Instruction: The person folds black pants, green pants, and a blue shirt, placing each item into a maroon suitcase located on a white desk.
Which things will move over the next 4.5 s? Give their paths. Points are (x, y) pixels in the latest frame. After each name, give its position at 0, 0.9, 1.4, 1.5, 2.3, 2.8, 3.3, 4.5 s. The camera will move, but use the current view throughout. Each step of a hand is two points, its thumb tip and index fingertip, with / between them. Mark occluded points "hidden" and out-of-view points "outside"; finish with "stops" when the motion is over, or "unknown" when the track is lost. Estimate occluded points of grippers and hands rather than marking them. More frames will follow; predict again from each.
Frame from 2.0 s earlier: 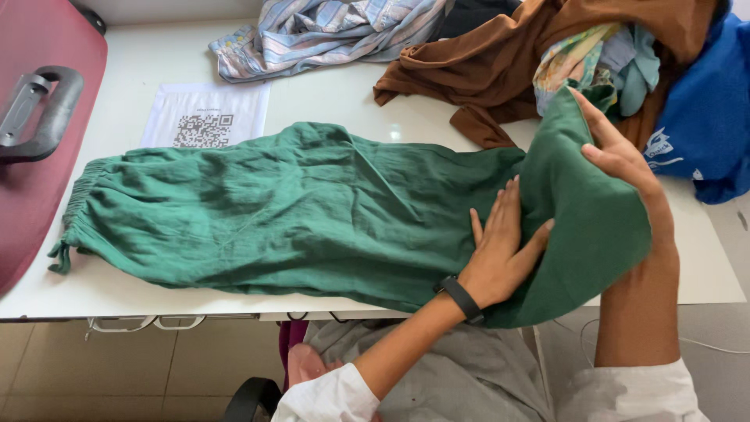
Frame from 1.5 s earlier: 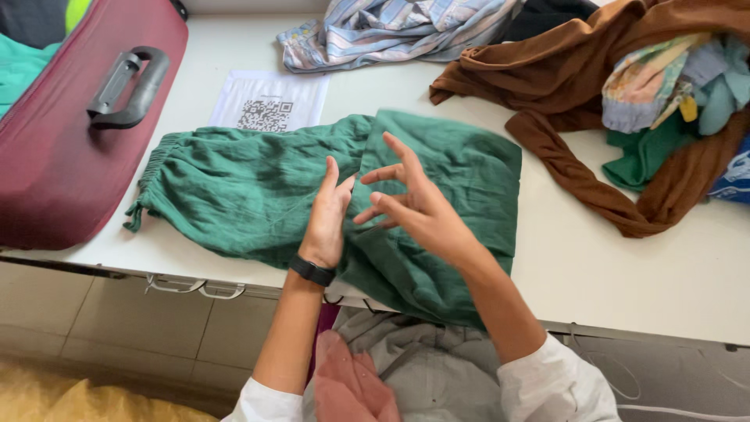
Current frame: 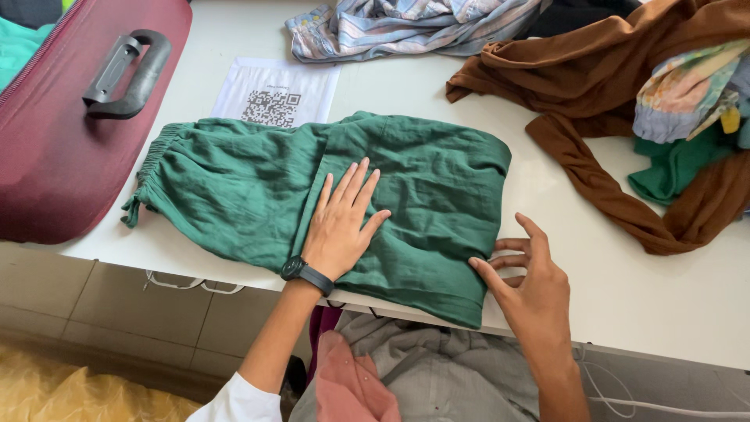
green pants: (334, 211) (353, 216) (494, 220) (491, 222) (410, 218) (406, 222) (406, 224) (416, 232)
left hand: (390, 213)/(376, 167) (405, 223)/(384, 177) (525, 213)/(532, 175) (514, 211)/(492, 170) (323, 202)/(340, 191) (388, 216)/(376, 181) (380, 226)/(346, 173) (370, 229)/(342, 186)
right hand: (473, 262)/(518, 217) (474, 283)/(481, 225) (602, 269)/(577, 202) (558, 262)/(538, 181) (375, 269)/(384, 193) (406, 243)/(426, 188) (424, 235)/(443, 188) (466, 232)/(479, 187)

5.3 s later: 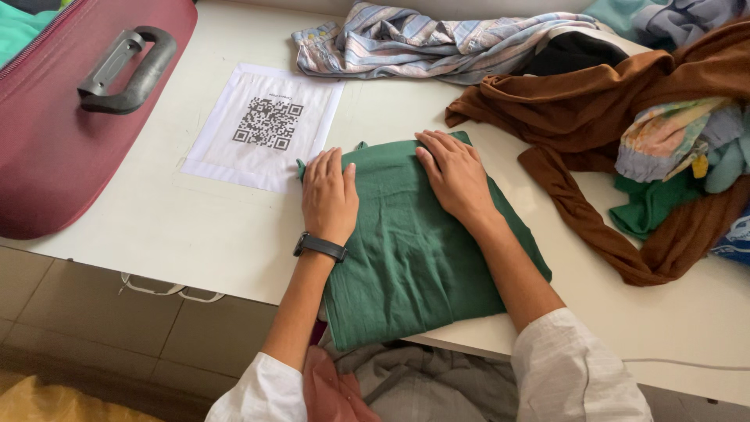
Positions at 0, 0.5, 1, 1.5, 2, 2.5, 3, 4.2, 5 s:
green pants: (416, 246) (411, 243) (410, 237) (417, 238) (420, 241) (420, 241) (420, 241) (418, 238) (382, 198)
left hand: (351, 163)/(339, 148) (312, 170)/(307, 173) (295, 163)/(298, 165) (342, 161)/(326, 142) (387, 193)/(383, 157) (433, 240)/(413, 199) (403, 227)/(383, 191) (436, 259)/(452, 223) (403, 194)/(397, 159)
right hand: (420, 152)/(421, 137) (451, 144)/(453, 133) (469, 132)/(475, 121) (455, 135)/(468, 110) (411, 169)/(413, 136) (416, 166)/(422, 133) (414, 167)/(419, 135) (461, 272)/(480, 227) (412, 182)/(405, 152)

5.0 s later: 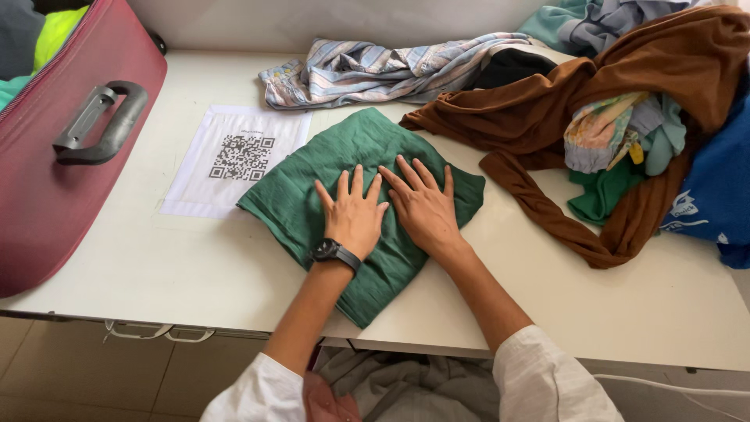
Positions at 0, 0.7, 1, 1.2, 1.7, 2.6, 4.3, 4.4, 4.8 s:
green pants: (363, 209) (362, 209) (356, 209) (356, 211) (351, 189) (353, 193) (73, 64) outside (27, 51)
left hand: (384, 205)/(377, 174) (339, 164)/(294, 140) (330, 167)/(288, 169) (330, 168)/(288, 174) (301, 158)/(262, 164) (302, 161)/(270, 184) outside outside (42, 93)/(8, 86)
right hand: (391, 193)/(382, 166) (412, 164)/(415, 152) (445, 152)/(464, 161) (437, 156)/(446, 163) (422, 170)/(432, 154) (408, 204)/(413, 175) unknown

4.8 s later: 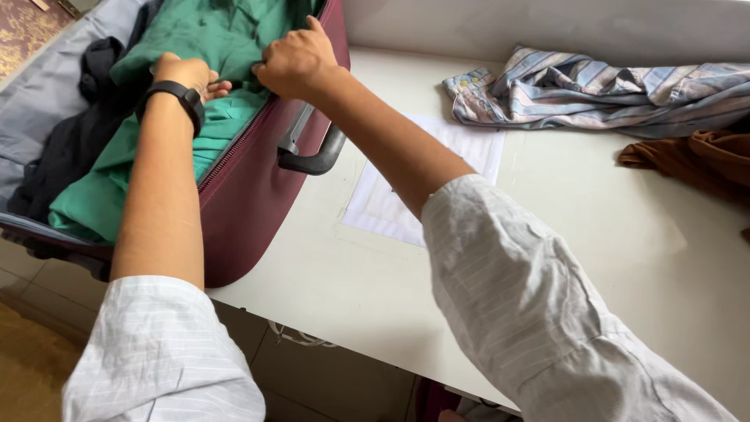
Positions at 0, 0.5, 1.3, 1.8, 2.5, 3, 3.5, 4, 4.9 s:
brown garment: (697, 162) (697, 162) (697, 162) (697, 162) outside outside outside outside outside
left hand: (206, 76)/(174, 64) (185, 53)/(121, 26) (623, 231)/(617, 204) (636, 235)/(633, 204) (638, 234)/(633, 208) (643, 180)/(648, 176) (633, 256)/(647, 247) (610, 206)/(637, 197) (632, 175)/(640, 178)
right hand: (256, 67)/(275, 70) (265, 81)/(262, 47) (666, 236)/(669, 213) outside outside (704, 262)/(709, 232) (614, 306)/(600, 287) outside (586, 325)/(592, 309)

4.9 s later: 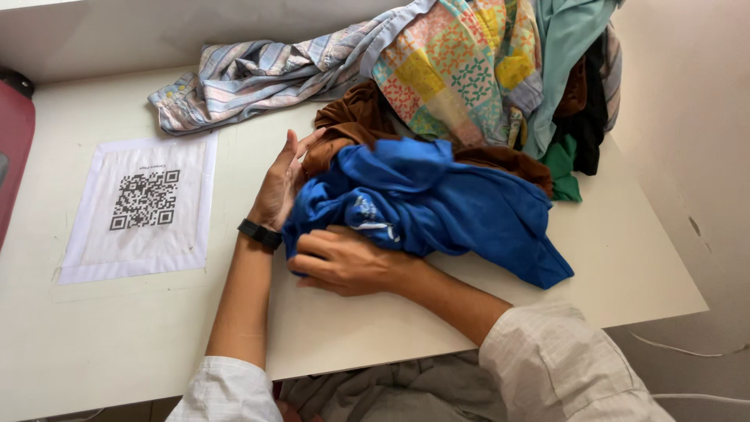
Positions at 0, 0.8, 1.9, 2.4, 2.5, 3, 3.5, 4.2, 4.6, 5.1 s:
blue shirt with white logo: (428, 211) (413, 223) (286, 174) (280, 162) (280, 163) (287, 167) (284, 181) (319, 202) (333, 230) (398, 168)
brown garment: (375, 127) (375, 127) (458, 173) (431, 174) (423, 173) (460, 161) (445, 175) (460, 183) stops
colorful patchwork garment: (459, 73) (459, 73) (471, 69) (484, 72) (492, 72) (562, 74) (546, 82) (500, 91) stops
striped light blue shirt: (270, 76) (270, 76) (270, 76) (285, 62) (288, 61) (327, 58) (312, 77) stops
left hand: (289, 131)/(329, 129) (348, 182)/(364, 174) (257, 133)/(244, 121) (265, 140)/(252, 124) (267, 142)/(253, 125) (264, 146)/(259, 139) (291, 147)/(274, 141) (327, 183)/(337, 170) (320, 158)/(324, 155) (338, 176)/(317, 140)
right hand: (303, 278)/(295, 263) (404, 136)/(399, 134) (365, 90)/(385, 55) (382, 72)/(412, 51) (383, 70)/(419, 49) (438, 71)/(461, 46) (425, 102)/(440, 61) (411, 128)/(418, 107) (382, 194)/(377, 181) (458, 98)/(441, 85)

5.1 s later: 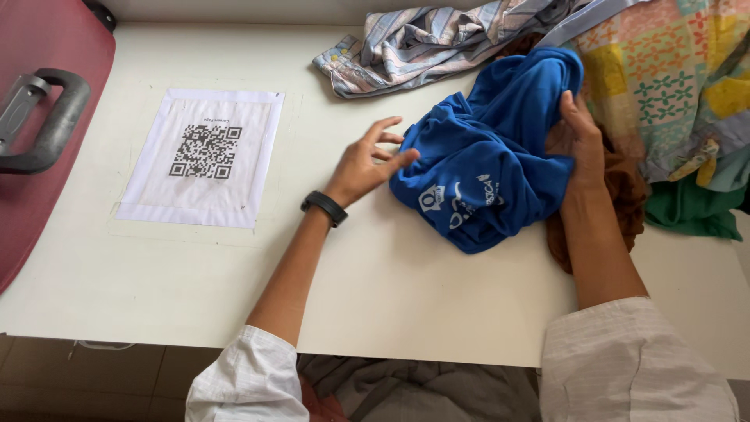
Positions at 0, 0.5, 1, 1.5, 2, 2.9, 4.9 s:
blue shirt with white logo: (492, 158) (482, 155) (433, 146) (434, 152) (420, 149) (368, 154) outside
left hand: (416, 157)/(397, 116) (426, 199)/(452, 180) (221, 124)/(223, 118) (348, 136)/(344, 112) (407, 232)/(413, 202) (211, 172)/(187, 152) outside
right hand: (568, 91)/(549, 74) (545, 114)/(549, 67) (589, 85)/(569, 67) (557, 97)/(549, 86) (552, 96)/(543, 87) (523, 110)/(515, 131) outside

